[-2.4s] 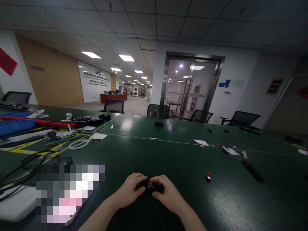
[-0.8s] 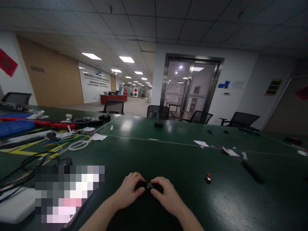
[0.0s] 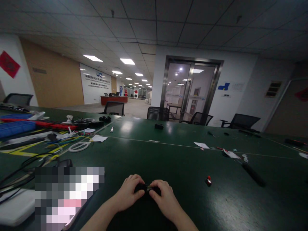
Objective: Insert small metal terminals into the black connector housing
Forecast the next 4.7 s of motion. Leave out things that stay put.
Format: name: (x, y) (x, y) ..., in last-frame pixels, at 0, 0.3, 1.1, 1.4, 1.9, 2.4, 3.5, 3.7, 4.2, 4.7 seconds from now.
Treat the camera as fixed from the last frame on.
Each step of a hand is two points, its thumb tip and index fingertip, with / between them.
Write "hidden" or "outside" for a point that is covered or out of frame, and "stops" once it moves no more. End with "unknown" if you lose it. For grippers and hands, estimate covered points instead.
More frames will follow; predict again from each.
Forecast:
small metal terminal block: (149, 189) (149, 189) (149, 187) (152, 182) (161, 173) (169, 169) (173, 169) (171, 169) (158, 175) (149, 187)
right hand: (151, 192)/(150, 189) (151, 193)/(149, 190) (152, 190)/(149, 187) (154, 185)/(152, 181) (162, 174)/(160, 170) (171, 170)/(169, 166) (175, 170)/(173, 165) (172, 170)/(171, 166) (159, 178)/(158, 171) (152, 190)/(149, 184)

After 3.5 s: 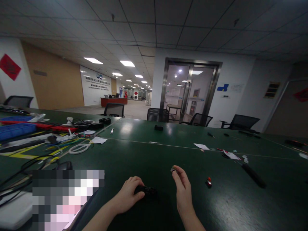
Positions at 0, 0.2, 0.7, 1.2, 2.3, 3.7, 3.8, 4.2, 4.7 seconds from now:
black connector housing: (146, 191) (146, 191) (146, 190) (146, 190) (148, 192) (148, 185) stops
small metal terminal block: (173, 170) (170, 170) (158, 177) (149, 188) (150, 190) (150, 183) stops
left hand: (143, 194)/(145, 189) (143, 194)/(145, 189) (143, 194)/(144, 190) (143, 195)/(144, 190) (142, 195)/(145, 189) (146, 186)/(148, 179) (146, 186)/(148, 178) (146, 185)/(148, 177) (147, 185)/(149, 180)
right hand: (174, 171)/(173, 166) (172, 171)/(171, 167) (159, 179)/(158, 173) (152, 192)/(149, 186) (153, 200)/(149, 187) (153, 191)/(150, 181) (153, 190)/(150, 182) (153, 189)/(149, 184) (152, 190)/(149, 182)

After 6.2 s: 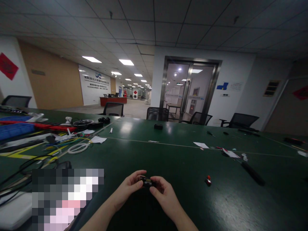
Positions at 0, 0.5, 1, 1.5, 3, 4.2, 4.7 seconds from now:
small metal terminal block: (148, 182) (149, 183) (150, 182) (149, 182) (157, 176) (168, 171) (169, 171)
left hand: (143, 182)/(147, 172) (145, 187)/(147, 177) (146, 187)/(149, 179) (147, 184)/(148, 181) (147, 187)/(147, 183) (143, 182)/(145, 181) (144, 184)/(145, 180)
right hand: (150, 188)/(149, 180) (150, 188)/(149, 181) (151, 186)/(149, 181) (151, 185)/(149, 181) (158, 177)/(157, 173) (170, 170)/(168, 167) (171, 170)/(168, 167)

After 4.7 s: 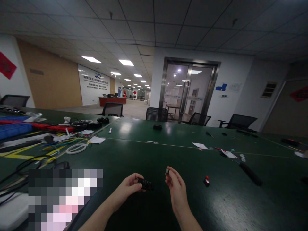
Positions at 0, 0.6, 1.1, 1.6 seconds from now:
small metal terminal block: (167, 171) (148, 183) (147, 187) (148, 186)
right hand: (170, 170)/(167, 168) (150, 185)/(148, 180) (148, 189)/(147, 186) (149, 193)/(147, 183)

